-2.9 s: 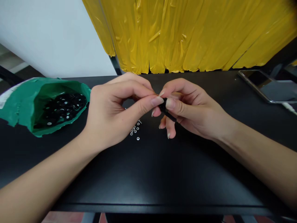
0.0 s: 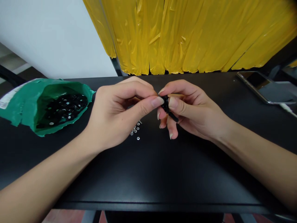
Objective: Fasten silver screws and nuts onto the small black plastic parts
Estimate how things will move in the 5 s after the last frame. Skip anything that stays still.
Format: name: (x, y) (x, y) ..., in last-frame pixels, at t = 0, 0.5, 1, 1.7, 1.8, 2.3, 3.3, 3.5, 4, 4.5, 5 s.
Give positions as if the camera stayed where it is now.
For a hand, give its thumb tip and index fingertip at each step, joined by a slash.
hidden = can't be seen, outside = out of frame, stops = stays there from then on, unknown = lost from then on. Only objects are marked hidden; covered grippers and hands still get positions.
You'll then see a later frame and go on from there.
small black plastic part: (167, 107) (165, 108) (166, 105) (167, 103) (166, 104) (166, 106) (156, 100) (156, 101) (155, 99) (157, 98) (154, 97)
left hand: (164, 103)/(163, 108) (169, 108)/(162, 109) (164, 98)/(164, 109) (166, 99)/(166, 110) (163, 97)/(163, 109) (174, 104)/(166, 113) (158, 101)/(161, 99) (157, 105)/(161, 99) (153, 104)/(156, 98) (158, 105)/(155, 97) (156, 100)/(150, 89)
right hand: (168, 101)/(163, 96) (165, 105)/(161, 99) (166, 100)/(164, 94) (167, 98)/(166, 92) (167, 98)/(164, 93) (165, 102)/(164, 96) (157, 106)/(155, 91) (158, 107)/(154, 93) (157, 105)/(149, 94) (158, 105)/(155, 95) (158, 101)/(152, 91)

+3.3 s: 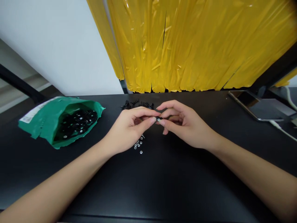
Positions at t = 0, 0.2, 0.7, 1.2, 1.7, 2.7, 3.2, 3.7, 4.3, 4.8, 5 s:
left hand: (159, 120)/(162, 118) (159, 123)/(162, 118) (155, 121)/(158, 117) (159, 122)/(157, 116) (158, 119)/(153, 110) (159, 121)/(156, 115) (161, 118)/(153, 115) (159, 119)/(156, 111) stops
right hand: (159, 124)/(157, 111) (160, 124)/(156, 112) (159, 123)/(152, 113) (160, 122)/(157, 114) (159, 119)/(155, 111) (160, 122)/(154, 114) (158, 120)/(153, 113) (158, 119)/(152, 114) (156, 121)/(154, 111) (156, 117)/(153, 112) (157, 115)/(153, 112)

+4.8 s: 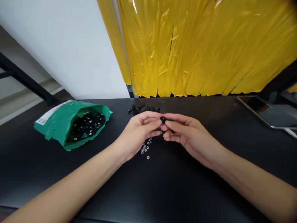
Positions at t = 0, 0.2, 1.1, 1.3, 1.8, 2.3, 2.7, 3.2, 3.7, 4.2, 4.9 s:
small black plastic part: (165, 122) (165, 122) (168, 121) (166, 122) (164, 125) (170, 119) stops
left hand: (164, 121)/(163, 117) (166, 121)/(165, 117) (165, 121)/(164, 118) (164, 124)/(162, 120) (162, 125)/(159, 121) (169, 118)/(165, 122) (165, 114)/(164, 124) (167, 113)/(165, 124) (166, 116)/(165, 119) stops
right hand: (165, 122)/(161, 117) (166, 120)/(161, 117) (169, 125)/(169, 129) (169, 126)/(169, 130) (167, 128)/(167, 136) (171, 121)/(170, 130) (170, 122)/(167, 130) (170, 121)/(168, 128) (171, 121)/(169, 127) stops

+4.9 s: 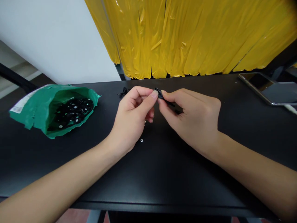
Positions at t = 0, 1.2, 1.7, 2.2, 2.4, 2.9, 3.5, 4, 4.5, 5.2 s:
small black plastic part: (161, 95) (161, 96) (161, 95) (160, 95) (161, 95) (160, 95) (160, 94) (160, 96) (159, 94) (144, 92)
left hand: (158, 93)/(155, 99) (157, 91)/(153, 101) (157, 90)/(151, 103) (157, 90)/(152, 102) (158, 91)/(153, 102) (156, 91)/(152, 103) (154, 89)/(153, 103) (158, 91)/(157, 102) (160, 89)/(159, 101) (142, 76)/(149, 82)
right hand: (163, 98)/(164, 107) (163, 98)/(165, 108) (164, 98)/(164, 109) (164, 98)/(165, 109) (164, 98)/(165, 109) (163, 98)/(164, 108) (165, 98)/(164, 108) (164, 99)/(164, 108) (163, 98)/(165, 108) (154, 104)/(149, 101)

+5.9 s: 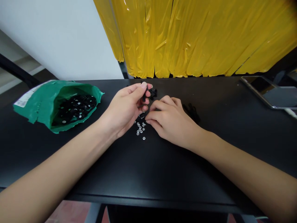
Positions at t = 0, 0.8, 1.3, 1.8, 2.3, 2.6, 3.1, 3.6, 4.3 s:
small black plastic part: (149, 94) (147, 97) (152, 101) (158, 107) (159, 108) (159, 109) (158, 111) (159, 110) (160, 110)
left hand: (146, 85)/(153, 88) (148, 89)/(155, 96) (161, 100)/(160, 112) (166, 101)/(167, 110) (166, 101)/(168, 109) (166, 103)/(165, 112) (169, 106)/(165, 114) (171, 102)/(166, 113) (173, 101)/(164, 112)
right hand: (150, 119)/(148, 124) (165, 99)/(161, 95) (158, 101)/(157, 98) (162, 100)/(159, 96) (163, 101)/(161, 98) (162, 102)/(161, 100) (162, 104)/(156, 98) (162, 101)/(156, 97) (163, 100)/(160, 98)

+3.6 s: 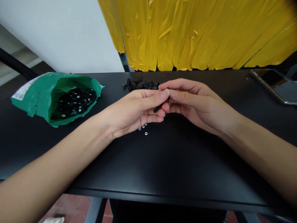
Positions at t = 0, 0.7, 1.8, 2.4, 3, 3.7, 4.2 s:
small black plastic part: (162, 103) (164, 102) (166, 98) (163, 99) (168, 92) (168, 90) (163, 91)
left hand: (176, 93)/(170, 105) (179, 93)/(169, 105) (176, 90)/(172, 106) (168, 90)/(170, 106) (171, 87)/(160, 87) (172, 97)/(166, 98) (165, 95)/(162, 97)
right hand: (167, 93)/(160, 89) (168, 91)/(164, 89) (166, 93)/(165, 89) (166, 92)/(162, 88) (166, 88)/(165, 83) (168, 83)/(169, 83) (163, 85)/(170, 94)

